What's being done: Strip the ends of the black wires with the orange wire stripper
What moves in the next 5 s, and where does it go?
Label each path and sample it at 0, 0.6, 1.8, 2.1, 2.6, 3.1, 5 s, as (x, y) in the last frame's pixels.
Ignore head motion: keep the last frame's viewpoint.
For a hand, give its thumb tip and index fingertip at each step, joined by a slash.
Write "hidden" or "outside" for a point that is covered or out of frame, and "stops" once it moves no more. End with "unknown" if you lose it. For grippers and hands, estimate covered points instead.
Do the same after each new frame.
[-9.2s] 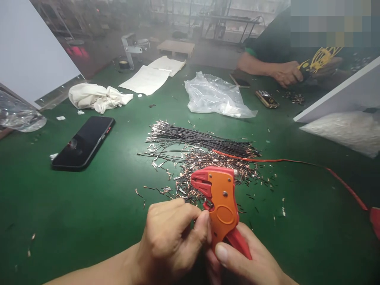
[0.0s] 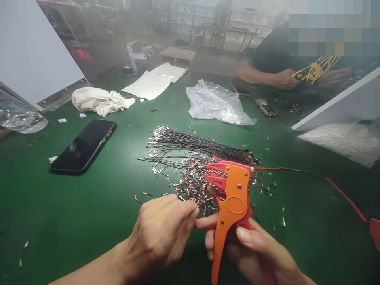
orange wire stripper: (235, 202) (229, 210) (223, 212) (220, 216) (230, 223) (226, 221) hidden
short black wire piece: (198, 207) (203, 212) (202, 215) (203, 216) (196, 209) (202, 221) (207, 231)
left hand: (189, 212)/(195, 220) (191, 215)/(200, 225) (193, 218)/(201, 227) (189, 218)/(199, 223) (185, 211)/(191, 218) (189, 219)/(199, 232) (197, 234)/(203, 253)
right hand: (237, 230)/(210, 223) (251, 275)/(211, 261) (242, 282)/(204, 244) outside/(201, 252) (239, 272)/(199, 231) (233, 266)/(200, 236) unknown

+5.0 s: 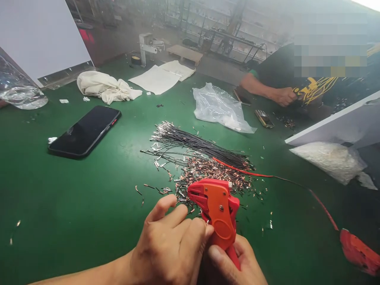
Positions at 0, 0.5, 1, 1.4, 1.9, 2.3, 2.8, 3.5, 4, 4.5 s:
orange wire stripper: hidden (250, 204) (231, 212) (267, 193) (264, 192) (260, 194) (260, 195) (261, 196) hidden hidden
long black wire: hidden hidden hidden hidden hidden hidden (168, 152) (192, 115) (190, 154) (170, 153)
short black wire piece: (208, 223) (197, 197) hidden hidden hidden hidden hidden hidden hidden hidden
left hand: (199, 225)/(203, 242) (190, 198)/(194, 205) (175, 173)/(178, 178) (164, 163)/(177, 157) (168, 161)/(173, 162) (170, 160)/(175, 165) (174, 162)/(177, 166) (182, 160)/(178, 165) (198, 180)/(188, 182) (184, 169)/(180, 170)

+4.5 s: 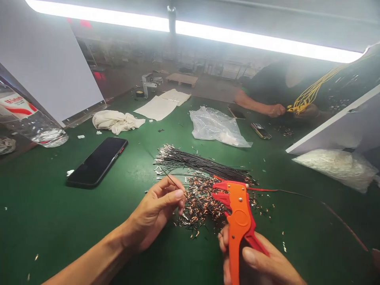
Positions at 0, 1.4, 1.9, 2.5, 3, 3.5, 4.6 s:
orange wire stripper: hidden (315, 222) (240, 237) (245, 230) (252, 223) (235, 231) (230, 229)
long black wire: (170, 178) (180, 172) (173, 182) (182, 189) (167, 176) (159, 163) (152, 183)
left hand: (184, 192)/(180, 194) (179, 202)/(182, 200) (190, 209)/(188, 208) (203, 214)/(201, 217) (191, 198)/(188, 202) (188, 177)/(185, 181) (194, 205)/(192, 200)

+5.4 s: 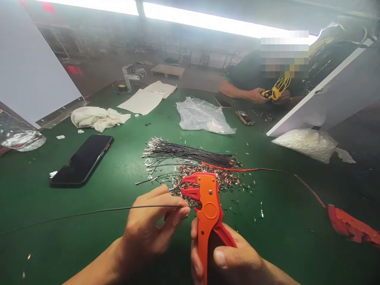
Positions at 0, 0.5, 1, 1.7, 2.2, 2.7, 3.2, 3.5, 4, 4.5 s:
orange wire stripper: (209, 207) (205, 213) (209, 206) (217, 202) (220, 194) (225, 199) (219, 219) (219, 225) (224, 228) (226, 228)
long black wire: (98, 211) (124, 246) (124, 219) (109, 219) (120, 244) (118, 195) (126, 186) (131, 184) (134, 184) (136, 182)
left hand: (184, 206)/(189, 210) (192, 213)/(194, 220) (188, 206)/(192, 208) (186, 210)/(194, 210) (205, 266)/(209, 278) (174, 190)/(177, 191) (174, 186)/(174, 187) (178, 187)/(179, 190) (180, 189)/(180, 195) (180, 190)/(180, 201)
right hand: (216, 257)/(195, 238) (204, 253)/(196, 245) (206, 230)/(202, 239) (214, 260)/(198, 225) (227, 257)/(205, 209) (221, 250)/(207, 214) (218, 279)/(201, 246) (223, 275)/(199, 252) (220, 266)/(209, 259) (224, 261)/(213, 264)

